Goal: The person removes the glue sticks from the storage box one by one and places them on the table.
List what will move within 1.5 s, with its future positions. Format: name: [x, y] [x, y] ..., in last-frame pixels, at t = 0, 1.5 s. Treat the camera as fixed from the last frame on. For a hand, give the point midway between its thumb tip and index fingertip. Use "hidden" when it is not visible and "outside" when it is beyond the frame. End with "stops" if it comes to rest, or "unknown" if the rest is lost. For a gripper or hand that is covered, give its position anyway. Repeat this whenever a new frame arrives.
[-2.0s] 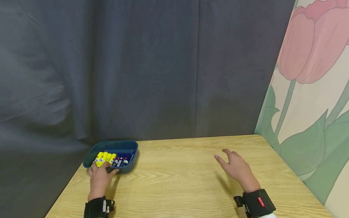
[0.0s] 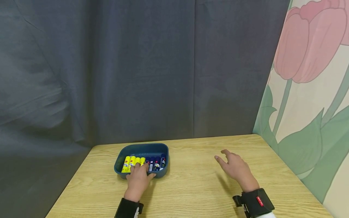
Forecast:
dark blue plastic storage box: [142, 160] [180, 169]
left hand: [156, 174] [197, 184]
right hand: [222, 154] [212, 164]

